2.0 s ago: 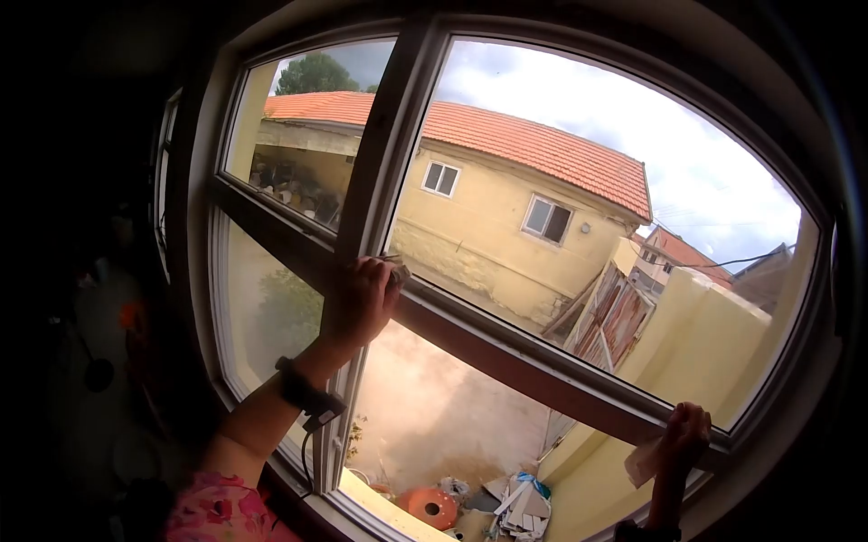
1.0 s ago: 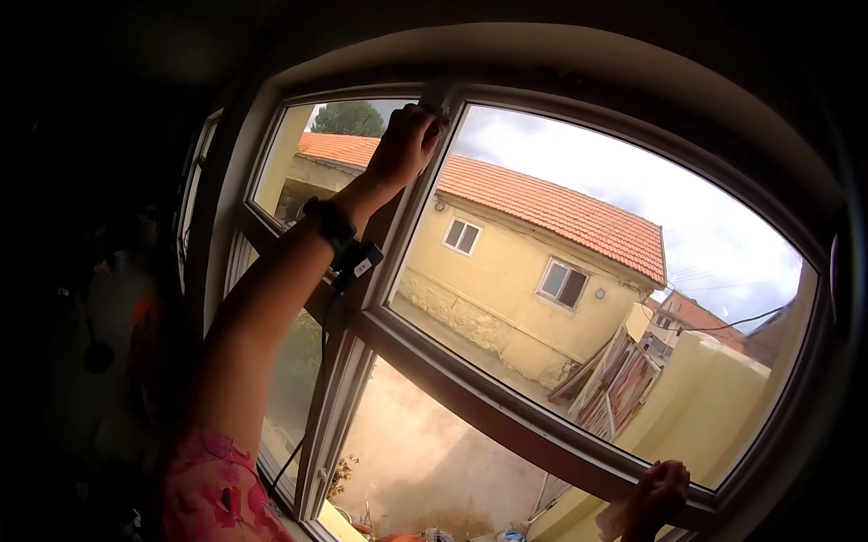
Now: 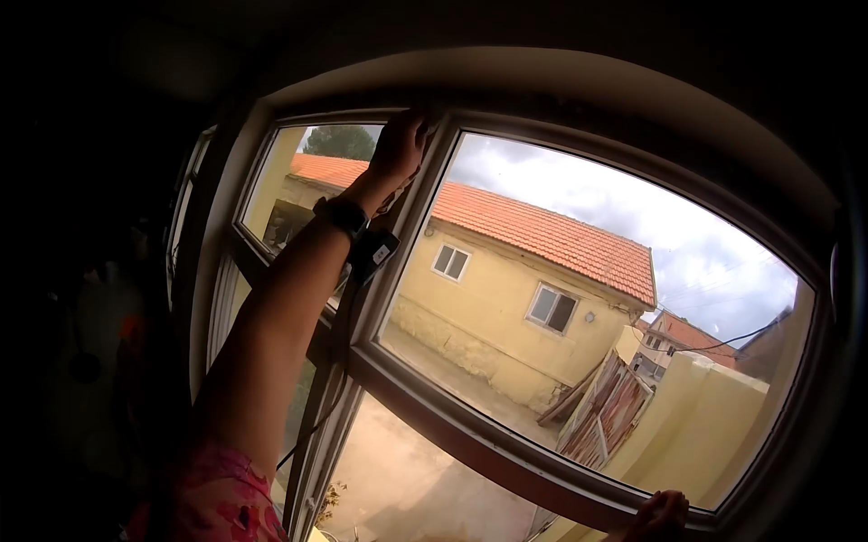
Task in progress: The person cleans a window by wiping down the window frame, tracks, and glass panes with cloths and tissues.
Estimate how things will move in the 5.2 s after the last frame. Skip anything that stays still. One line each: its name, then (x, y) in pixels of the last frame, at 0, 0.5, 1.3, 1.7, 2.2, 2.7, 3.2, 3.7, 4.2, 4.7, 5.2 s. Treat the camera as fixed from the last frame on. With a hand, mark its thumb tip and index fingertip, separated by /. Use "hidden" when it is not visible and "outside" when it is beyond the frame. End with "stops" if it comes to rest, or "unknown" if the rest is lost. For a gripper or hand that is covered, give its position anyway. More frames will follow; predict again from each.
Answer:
crumpled gray-brown cloth: (426, 125) (365, 237) (480, 147) (709, 237) (488, 172) (638, 194) (779, 325) (724, 428) (666, 445) (726, 243) (814, 288)
white tissue: hidden hidden outside outside outside outside (623, 541) (614, 541) (614, 537) outside outside
left hand: (426, 133)/(432, 116) (368, 262)/(379, 232) (486, 152)/(489, 148) (708, 259)/(712, 243) (505, 181)/(510, 179) (635, 211)/(640, 206) (773, 341)/(775, 340) (720, 432)/(723, 419) (664, 452)/(675, 434) (729, 242)/(728, 237) (819, 300)/(819, 303)
right hand: (657, 493)/(662, 495) (655, 497)/(663, 496) (659, 497)/(659, 503) (657, 495)/(659, 502) (654, 496)/(657, 502) (653, 495)/(656, 500) (655, 492)/(660, 499) (622, 498)/(661, 477) (666, 469)/(679, 462) (675, 519)/(678, 522) (673, 519)/(677, 525)

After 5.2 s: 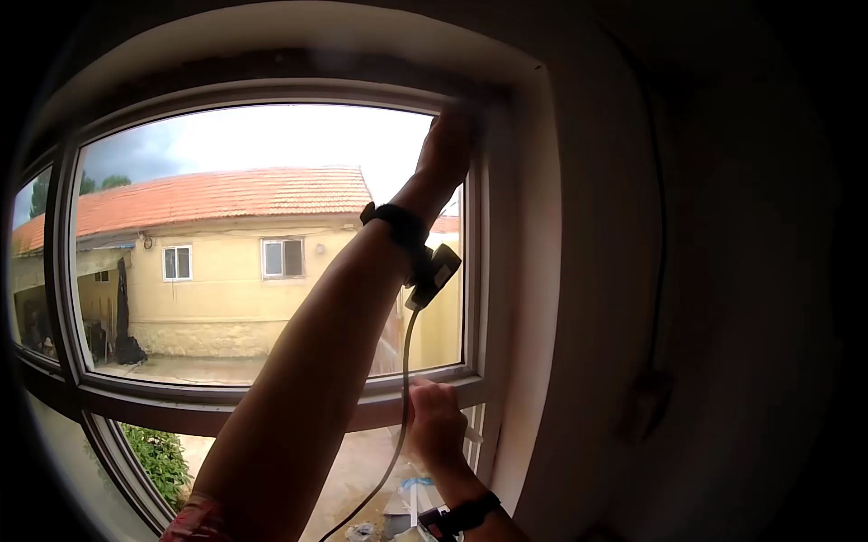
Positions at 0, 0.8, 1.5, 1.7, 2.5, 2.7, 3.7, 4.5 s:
crumpled gray-brown cloth: (458, 112) (210, 351) (215, 377) (361, 373) (456, 346) (463, 349) (213, 371) (166, 385)
white tissue: (412, 444) (410, 449) (425, 464) (434, 524) outside outside outside hidden
left hand: (470, 119)/(475, 124) (197, 366)/(200, 359) (214, 401)/(215, 379) (361, 391)/(366, 378) (447, 372)/(453, 364) (457, 370)/(463, 368) (216, 392)/(220, 382) (172, 411)/(167, 393)
right hand: (404, 393)/(415, 396) (409, 392)/(415, 388) (450, 402)/(453, 396) (455, 466)/(460, 462) (467, 528)/(470, 526) (465, 527)/(469, 525) (425, 540)/(429, 536) outside/(361, 540)

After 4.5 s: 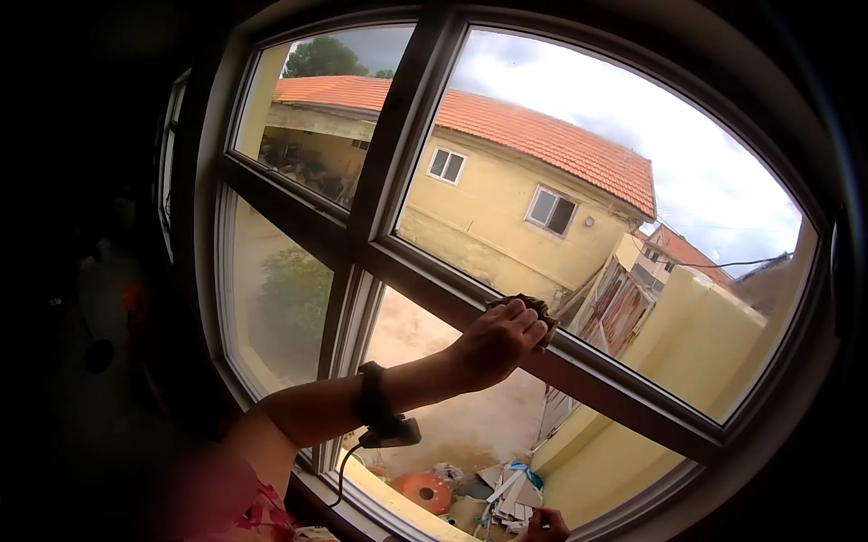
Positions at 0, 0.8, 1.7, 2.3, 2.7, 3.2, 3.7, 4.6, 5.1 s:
crumpled gray-brown cloth: (533, 317) (385, 242) (368, 240) stops
white tissue: hidden (684, 384) (638, 372) (660, 314) (592, 273) (683, 237) (694, 245) (665, 121) (668, 124)
left hand: (519, 341)/(533, 326) (376, 253)/(382, 236) (351, 254)/(357, 227) (353, 252)/(355, 228) (358, 253)/(357, 229) (359, 258)/(356, 232) stops
right hand: (537, 514)/(538, 513) (695, 379)/(716, 375) (659, 372)/(667, 364) (659, 329)/(666, 310) (603, 289)/(606, 269) (682, 263)/(689, 249) (697, 263)/(703, 261) (694, 128)/(688, 116) (679, 130)/(680, 119)

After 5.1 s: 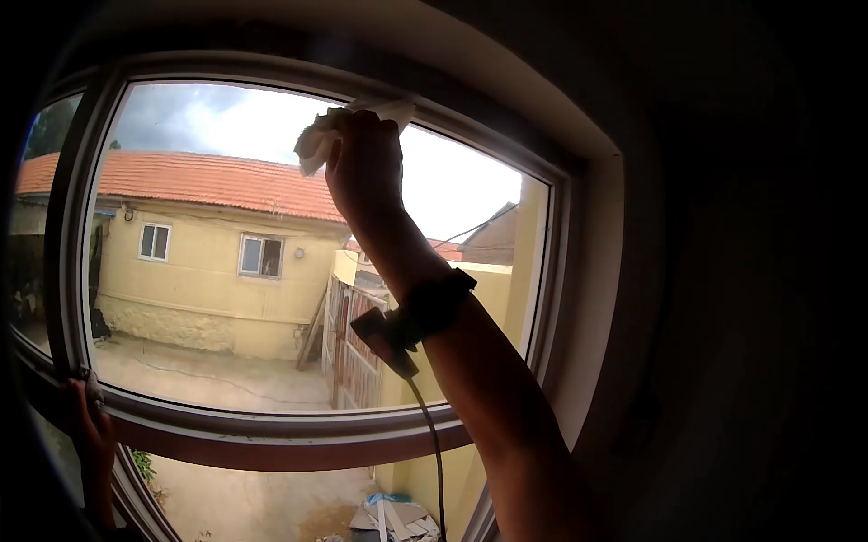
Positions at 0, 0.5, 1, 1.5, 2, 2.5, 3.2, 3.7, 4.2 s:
white tissue: (336, 131) (522, 187) (237, 359) (243, 385) (255, 240) (265, 222) (234, 258) (285, 147) (268, 193)
right hand: (351, 135)/(351, 122) (520, 192)/(519, 174) (255, 357)/(219, 336) (264, 366)/(260, 362) (273, 242)/(271, 234) (281, 230)/(286, 225) (252, 239)/(252, 233) (298, 142)/(296, 132) (311, 192)/(290, 168)

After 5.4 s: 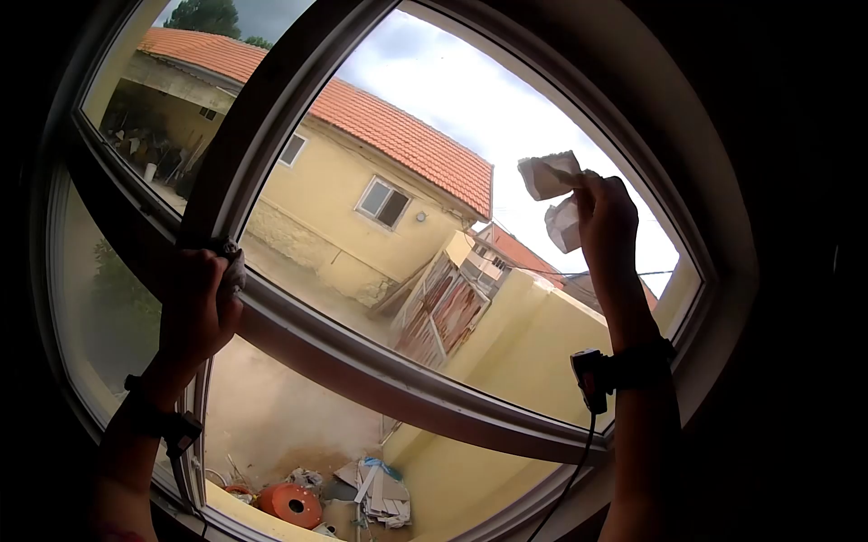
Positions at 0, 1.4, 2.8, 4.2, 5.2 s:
crumpled gray-brown cloth: (232, 268) (233, 267) (198, 255) (181, 237) (117, 348)
white tissue: (559, 192) (320, 213) (495, 408) (610, 431) (235, 321)
left hand: (227, 298)/(223, 264) (231, 298)/(226, 264) (193, 276)/(181, 241) (179, 250)/(173, 222) (121, 370)/(117, 352)
right hand: (568, 191)/(571, 185) (342, 215)/(336, 197) (503, 420)/(507, 417) (600, 448)/(608, 444) (259, 343)/(255, 331)

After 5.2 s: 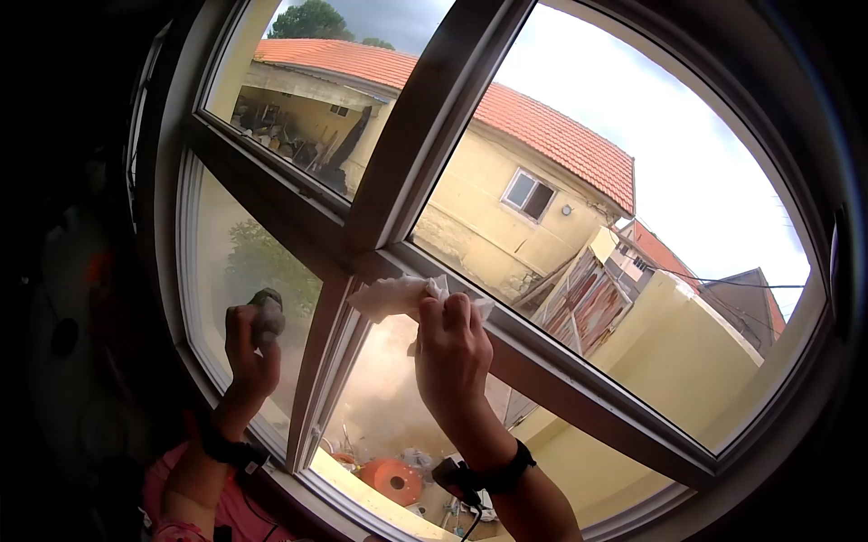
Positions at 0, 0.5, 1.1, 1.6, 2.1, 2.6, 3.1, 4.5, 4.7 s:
crumpled gray-brown cloth: (266, 314) (285, 327) (301, 350) (336, 358) (335, 355) (335, 355) (335, 355) (304, 349) (313, 354)
white tissue: (404, 297) (363, 209) (376, 176) outside (390, 164) (429, 294) (553, 376) (706, 451) (672, 433)
left hand: (267, 334)/(265, 318) (285, 347)/(287, 337) (296, 368)/(297, 363) (332, 371)/(336, 362) (331, 368)/(336, 362) (329, 367)/(333, 364) (332, 368)/(334, 357) (297, 357)/(299, 333) (306, 366)/(310, 345)
right hand: (427, 319)/(426, 307) (395, 196)/(392, 186) (416, 164)/(407, 155) outside (419, 187)/(419, 160) (474, 322)/(457, 294) (583, 395)/(578, 382) (712, 457)/(713, 458) (685, 442)/(687, 440)

